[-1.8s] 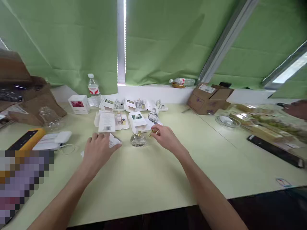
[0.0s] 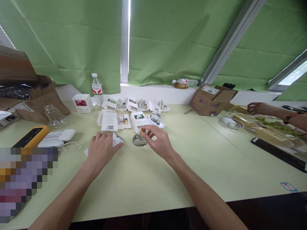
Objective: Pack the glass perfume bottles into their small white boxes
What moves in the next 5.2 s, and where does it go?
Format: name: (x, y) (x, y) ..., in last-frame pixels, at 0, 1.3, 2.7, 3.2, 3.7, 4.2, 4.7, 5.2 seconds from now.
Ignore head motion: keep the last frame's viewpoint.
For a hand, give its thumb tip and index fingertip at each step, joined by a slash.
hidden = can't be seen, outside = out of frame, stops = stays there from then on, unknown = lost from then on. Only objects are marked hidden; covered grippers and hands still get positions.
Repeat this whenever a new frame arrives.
small white perfume box: (109, 143) (109, 143) (116, 156) (116, 155) (118, 153) (120, 152) (118, 153) (115, 154)
left hand: (121, 143)/(113, 137) (121, 143)/(113, 137) (130, 151)/(123, 139) (131, 149)/(123, 139) (132, 148)/(121, 137) (132, 146)/(125, 139) (132, 144)/(123, 140) (130, 141)/(119, 139)
right hand: (144, 134)/(141, 130) (143, 137)/(141, 129) (140, 141)/(145, 141) stops

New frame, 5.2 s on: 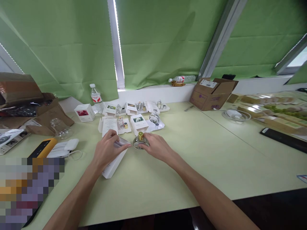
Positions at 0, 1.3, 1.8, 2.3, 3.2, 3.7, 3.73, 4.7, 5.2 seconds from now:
gold perfume cap: (141, 135) (148, 133) (145, 136) (143, 136) (142, 134) (145, 132) (145, 131) (144, 140) (145, 141)
round glass perfume bottle: (140, 142) (132, 139) (131, 142) (131, 143) (132, 139) (138, 136) (138, 136) (136, 143) (136, 143)
small white perfume box: (116, 158) (121, 154) (122, 155) (123, 155) (128, 150) (131, 144) stops
left hand: (129, 144)/(120, 144) (138, 161)/(121, 151) (137, 161)/(122, 151) (139, 158)/(125, 150) (136, 150)/(126, 138) (134, 150)/(130, 139) (134, 150)/(130, 139) (136, 150)/(134, 143) (136, 151)/(134, 143)
right hand: (140, 144)/(144, 143) (135, 143)/(139, 138) (133, 145)/(139, 141) (133, 146)/(140, 144) (134, 143)/(138, 143) (139, 140)/(146, 141) (140, 140)/(146, 141) (140, 149)/(136, 138) (141, 150)/(137, 139)

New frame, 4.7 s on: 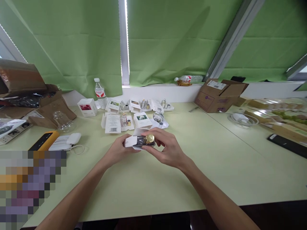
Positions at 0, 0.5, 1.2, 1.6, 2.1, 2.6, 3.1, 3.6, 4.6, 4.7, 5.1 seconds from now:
gold perfume cap: (150, 139) (152, 140) (151, 142) (151, 146) (148, 149) (145, 150) (142, 149) (143, 149) hidden hidden hidden
round glass perfume bottle: (142, 141) (142, 141) (141, 142) (140, 144) (138, 146) stops
right hand: (145, 148)/(141, 136) (146, 148)/(143, 137) (146, 150)/(142, 138) (146, 151)/(142, 142) (153, 147)/(145, 145) (149, 149)/(141, 148) (146, 150)/(140, 147) (145, 148)/(140, 147) (143, 148)/(141, 151) stops

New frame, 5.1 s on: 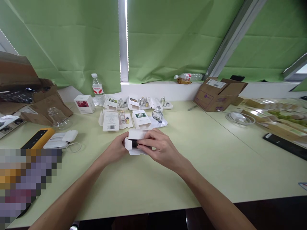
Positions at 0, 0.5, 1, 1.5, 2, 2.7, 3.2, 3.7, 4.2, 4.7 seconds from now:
gold perfume cap: hidden (137, 145) (135, 140) (135, 140) (139, 132) (139, 131) (139, 131) hidden hidden hidden
small white perfume box: (135, 142) (135, 143) (134, 138) (134, 139) (139, 138) stops
left hand: (136, 148)/(138, 140) (139, 148)/(139, 140) (138, 148)/(139, 138) (138, 148)/(140, 139) (133, 138)/(127, 128) (133, 137)/(130, 132) (133, 136)/(134, 133) (131, 134)/(132, 132) (131, 134)/(131, 132) (130, 134)/(131, 129)
right hand: (141, 146)/(138, 147) (140, 146)/(142, 146) (147, 137)/(145, 137) (147, 136)/(147, 130) (151, 131)/(151, 131) (151, 130)/(146, 131) (151, 130)/(146, 130) (148, 131)/(145, 130) (150, 132)/(146, 131) (149, 132)/(148, 130)

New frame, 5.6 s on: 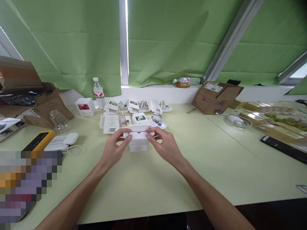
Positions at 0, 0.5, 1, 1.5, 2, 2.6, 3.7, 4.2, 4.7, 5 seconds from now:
left hand: (131, 136)/(132, 133) (131, 136)/(134, 135) (134, 142)/(135, 136) (134, 142)/(135, 137) (135, 142)/(133, 131) (134, 141)/(133, 129) (136, 144)/(132, 140) stops
right hand: (149, 135)/(146, 134) (149, 135)/(145, 135) (149, 135)/(145, 137) (149, 135)/(146, 139) (148, 135)/(144, 135) (150, 133)/(149, 126) unknown

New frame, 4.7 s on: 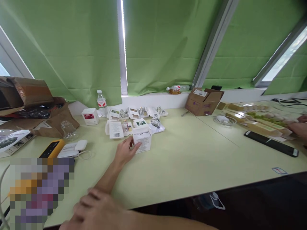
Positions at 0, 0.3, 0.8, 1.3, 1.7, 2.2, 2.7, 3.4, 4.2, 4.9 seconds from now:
left hand: (139, 144)/(135, 144) (139, 144)/(136, 145) (140, 142)/(139, 140) (139, 141)/(137, 138) (138, 140)/(138, 140) (132, 137)/(138, 139) (133, 137)/(138, 141) (134, 136)/(137, 142) (134, 136)/(136, 138) (135, 135)/(140, 136)

